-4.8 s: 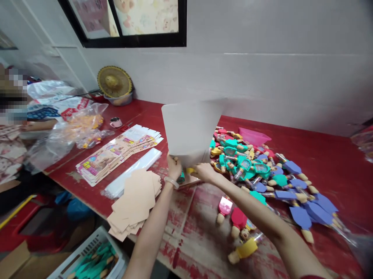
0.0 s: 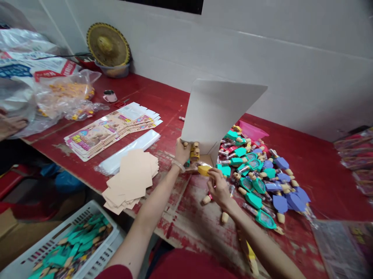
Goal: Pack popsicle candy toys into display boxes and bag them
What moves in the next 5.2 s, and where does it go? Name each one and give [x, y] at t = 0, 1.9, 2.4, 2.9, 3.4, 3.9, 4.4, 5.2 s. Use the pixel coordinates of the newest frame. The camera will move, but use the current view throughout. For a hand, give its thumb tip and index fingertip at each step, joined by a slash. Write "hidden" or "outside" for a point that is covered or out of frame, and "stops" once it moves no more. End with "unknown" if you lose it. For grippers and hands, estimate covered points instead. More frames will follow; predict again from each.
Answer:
printed cardboard display box: [205, 133] hidden [197, 134] [197, 132] [196, 130] [197, 132] [200, 130] [199, 134]
yellow popsicle toy: [205, 170] [195, 157] stops
pink-red popsicle toy: [210, 195] [220, 164] [199, 152] [202, 150] [198, 147] [195, 148] hidden hidden
right hand: [212, 180]/[207, 174] [222, 170]/[221, 162] [208, 154]/[205, 151] [208, 154]/[208, 151] [203, 150]/[202, 147] [200, 141]/[200, 145] [214, 150]/[213, 150] [221, 215]/[225, 204]

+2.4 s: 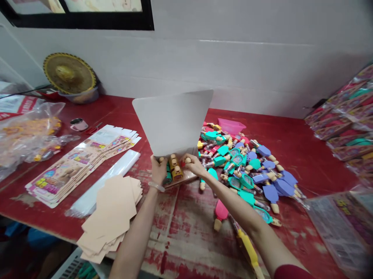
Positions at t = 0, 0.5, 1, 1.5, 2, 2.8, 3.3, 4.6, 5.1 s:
pink-red popsicle toy: [221, 210] [221, 210] [221, 210] [221, 210] [221, 210] [218, 207] [217, 209] [182, 160] [183, 158]
left hand: [165, 158]/[159, 157] [165, 158]/[159, 157] [165, 158]/[158, 156] [167, 155]/[162, 156] [195, 189]/[196, 180] [196, 167]/[193, 159] [197, 162]/[191, 160] [166, 156]/[158, 154] unknown
right hand: [187, 165]/[184, 162] [188, 164]/[187, 160] [182, 160]/[181, 158] [178, 152]/[180, 156] [193, 159]/[193, 158] [218, 224]/[220, 210] [217, 225]/[219, 211] [181, 156]/[184, 155] [264, 166]/[262, 161]

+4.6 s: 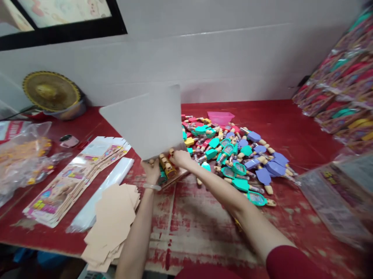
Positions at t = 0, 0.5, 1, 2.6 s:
printed cardboard display box: [159, 143] [160, 143] [161, 143] [147, 154]
purple popsicle toy: hidden [253, 162] [222, 154] [168, 172]
right hand: [171, 156]/[175, 154] [252, 152]/[250, 147] [230, 156]/[225, 145] [192, 143]/[194, 142]

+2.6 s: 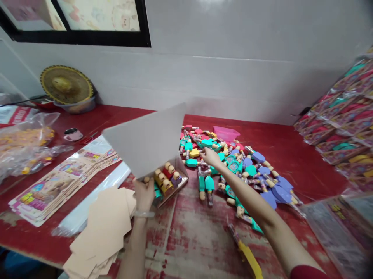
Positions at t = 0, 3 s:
right hand: [199, 156]/[201, 155] [178, 162]/[174, 159]

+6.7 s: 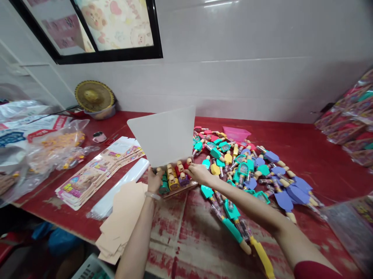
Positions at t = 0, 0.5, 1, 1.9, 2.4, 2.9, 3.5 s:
printed cardboard display box: [170, 157] [169, 156] [170, 156] [170, 157] [170, 157] [188, 199] [176, 176]
left hand: [162, 170]/[157, 168] [162, 170]/[157, 168] [162, 170]/[157, 167] [162, 170]/[157, 168] [158, 160]/[154, 159] [166, 220]/[160, 204] [161, 193]/[160, 194]
right hand: [185, 168]/[189, 170] [193, 159]/[195, 159] unknown

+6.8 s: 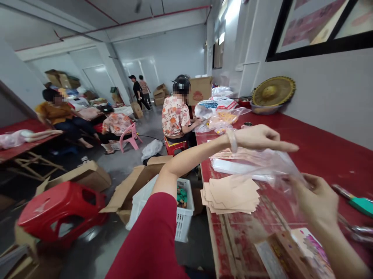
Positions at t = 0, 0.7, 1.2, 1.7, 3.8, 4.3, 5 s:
printed cardboard display box: [291, 254] [291, 254] [291, 254] [291, 254] hidden outside [338, 248]
clear plastic bag: [274, 177] [279, 200] [279, 200] [294, 182] hidden outside [346, 250]
left hand: [296, 151]/[272, 150] [263, 196]/[264, 177] [249, 178]/[252, 175] [233, 159]/[231, 158] unknown
right hand: [289, 175]/[303, 174] [293, 190]/[294, 202] unknown

